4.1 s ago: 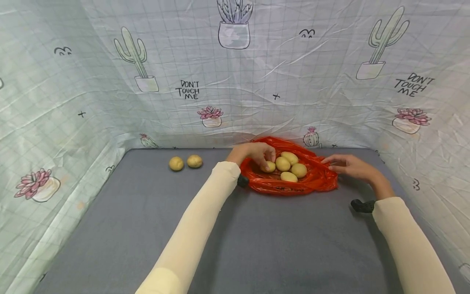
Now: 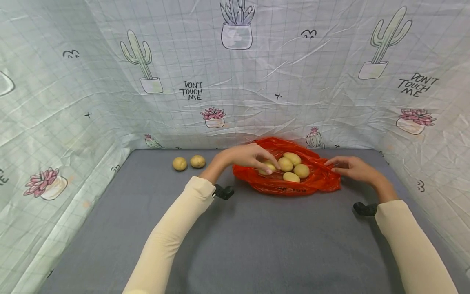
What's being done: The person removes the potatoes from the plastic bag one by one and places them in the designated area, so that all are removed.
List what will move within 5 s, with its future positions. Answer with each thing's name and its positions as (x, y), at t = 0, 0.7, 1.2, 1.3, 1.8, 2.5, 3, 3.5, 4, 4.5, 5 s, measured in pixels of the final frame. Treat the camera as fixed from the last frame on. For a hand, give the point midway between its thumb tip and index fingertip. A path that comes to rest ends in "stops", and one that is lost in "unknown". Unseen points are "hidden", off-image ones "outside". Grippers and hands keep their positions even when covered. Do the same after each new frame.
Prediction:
small yellow potato: (267, 168) (257, 168) (248, 174) (245, 175) (238, 177) (226, 163) (222, 157) (221, 158) (219, 159) (218, 161) (217, 163)
left hand: (274, 172) (264, 171) (254, 176) (252, 177) (243, 179) (230, 166) (228, 160) (228, 161) (226, 162) (224, 163) (222, 166)

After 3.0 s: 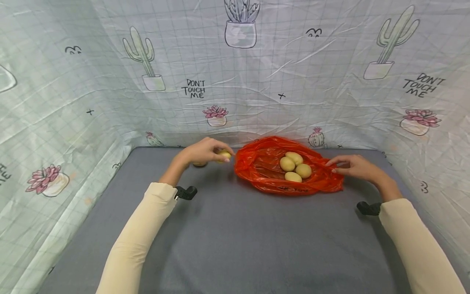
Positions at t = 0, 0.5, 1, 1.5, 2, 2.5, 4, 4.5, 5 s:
small yellow potato: (224, 156) (223, 157) (221, 158) (219, 160) (218, 161) (218, 160) (215, 156) (215, 159) (215, 160)
left hand: (230, 159) (230, 160) (228, 161) (226, 163) (224, 165) (223, 165) (219, 157) (221, 159) (220, 162)

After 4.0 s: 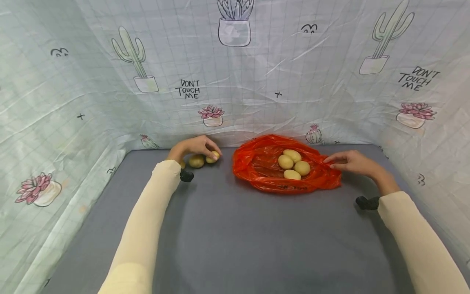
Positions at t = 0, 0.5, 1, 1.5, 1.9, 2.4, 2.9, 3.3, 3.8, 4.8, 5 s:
left hand: (217, 158) (218, 160) (218, 162) (218, 164) (218, 166) (221, 161) (239, 153) (254, 160) (266, 166) (283, 166) (287, 169)

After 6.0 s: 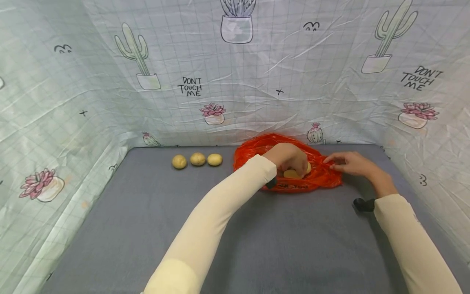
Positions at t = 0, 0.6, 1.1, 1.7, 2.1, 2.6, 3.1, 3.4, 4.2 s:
oval yellow potato: (292, 174) (291, 173) (290, 173) (289, 170) (292, 169) (288, 176) (273, 176) (263, 175) (223, 174)
left hand: (299, 178) (296, 179) (298, 179) (298, 175) (302, 178) (295, 183) (278, 183) (269, 182) (231, 180)

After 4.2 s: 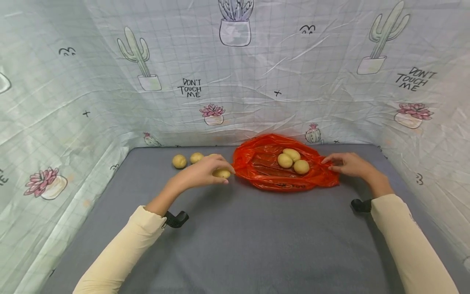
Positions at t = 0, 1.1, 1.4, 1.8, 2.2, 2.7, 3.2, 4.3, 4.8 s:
oval yellow potato: (222, 173) (173, 170) (169, 173) (165, 175) (164, 175) (164, 175) (166, 175) stops
left hand: (230, 179) (181, 172) (177, 174) (173, 176) (172, 176) (171, 176) (173, 176) stops

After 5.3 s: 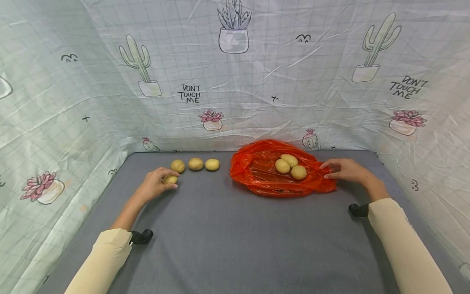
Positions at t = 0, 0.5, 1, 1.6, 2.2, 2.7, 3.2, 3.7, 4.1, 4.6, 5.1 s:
left hand: (176, 182) (176, 181) (176, 182) (177, 181) (177, 184) (176, 184) (178, 183) (183, 175) (208, 171) (243, 166) (272, 162)

